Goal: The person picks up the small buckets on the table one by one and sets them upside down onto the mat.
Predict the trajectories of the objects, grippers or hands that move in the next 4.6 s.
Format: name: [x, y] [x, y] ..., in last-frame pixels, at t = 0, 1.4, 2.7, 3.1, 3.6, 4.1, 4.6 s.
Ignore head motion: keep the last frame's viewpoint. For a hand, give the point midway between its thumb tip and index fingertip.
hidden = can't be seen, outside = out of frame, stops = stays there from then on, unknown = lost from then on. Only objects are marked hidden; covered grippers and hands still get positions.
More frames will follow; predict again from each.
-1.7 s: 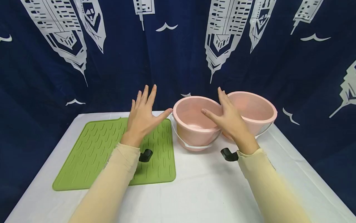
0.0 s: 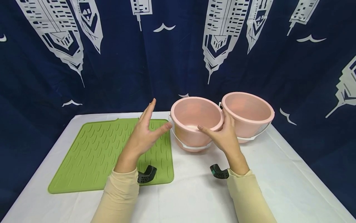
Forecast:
pink plastic bucket with white handle: [196, 123] [195, 123] [189, 125] [186, 126] stops
left hand: [166, 110] [168, 112] [169, 117] [169, 119] [169, 120] stops
right hand: [215, 115] [213, 120] [212, 121] stops

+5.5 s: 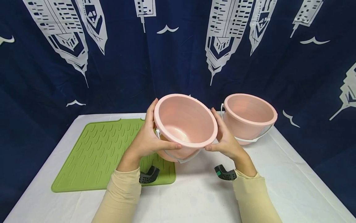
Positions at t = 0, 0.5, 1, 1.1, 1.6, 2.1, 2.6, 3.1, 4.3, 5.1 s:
pink plastic bucket with white handle: [184, 128] [186, 126] [189, 124] [189, 123] [189, 125] [189, 123] [189, 123] [180, 127] [187, 139] [186, 139]
left hand: [172, 121] [172, 122] [168, 120] [171, 122] [175, 128] [173, 127] [174, 127] [173, 128] [185, 140] [185, 140]

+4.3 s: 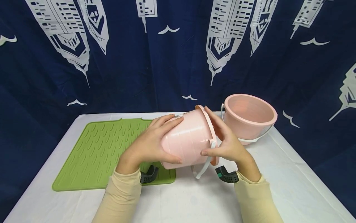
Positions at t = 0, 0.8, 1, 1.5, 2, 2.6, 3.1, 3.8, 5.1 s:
pink plastic bucket with white handle: [188, 138] [187, 139] [187, 138] [188, 129] [189, 125] [186, 121] [183, 124] [184, 130] [185, 133]
left hand: [186, 139] [185, 140] [185, 138] [178, 127] [164, 128] [162, 122] [163, 122] [172, 126] [172, 123]
right hand: [206, 130] [203, 129] [204, 129] [210, 123] [218, 119] [219, 118] [216, 119] [203, 132] [205, 131]

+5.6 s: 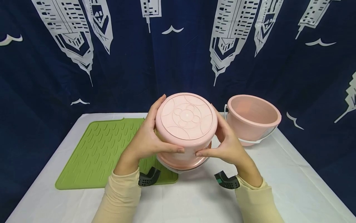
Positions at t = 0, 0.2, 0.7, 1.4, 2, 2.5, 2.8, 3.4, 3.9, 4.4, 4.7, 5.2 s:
pink plastic bucket with white handle: [186, 130] [186, 130] [185, 131] [184, 131] [184, 131] [185, 131] [185, 131] [181, 132] [144, 121] [109, 116] [106, 120] [102, 126]
left hand: [177, 122] [178, 122] [177, 123] [176, 122] [176, 124] [176, 124] [175, 126] [171, 123] [135, 111] [98, 103] [96, 107] [88, 114]
right hand: [207, 130] [207, 129] [206, 129] [206, 129] [206, 129] [206, 128] [208, 127] [213, 125] [213, 125] unknown

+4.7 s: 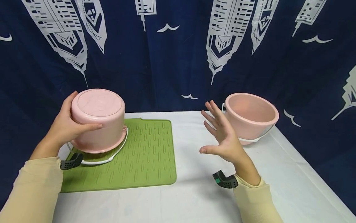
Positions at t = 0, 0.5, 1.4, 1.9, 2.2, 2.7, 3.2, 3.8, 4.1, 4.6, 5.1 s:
pink plastic bucket with white handle: [99, 121] [96, 128] stops
left hand: [90, 108] [83, 116] [78, 100] [106, 96] [130, 104] [155, 113] [161, 122] [162, 123] unknown

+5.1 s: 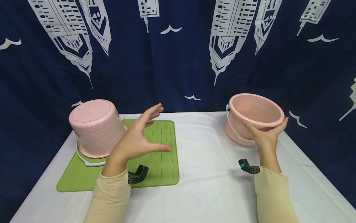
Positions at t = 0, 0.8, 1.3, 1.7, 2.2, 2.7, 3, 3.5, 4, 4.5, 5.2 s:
pink plastic bucket with white handle: [254, 118] [249, 116] [232, 112] [217, 115] [206, 122] [200, 127] [198, 130] [196, 133] [196, 134] stops
left hand: [170, 127] [172, 128] [172, 127] [173, 126] [175, 127] [177, 127] [175, 129] stops
right hand: [270, 119] [268, 114] [255, 111] [241, 114] [234, 120] [230, 124] [229, 126] unknown

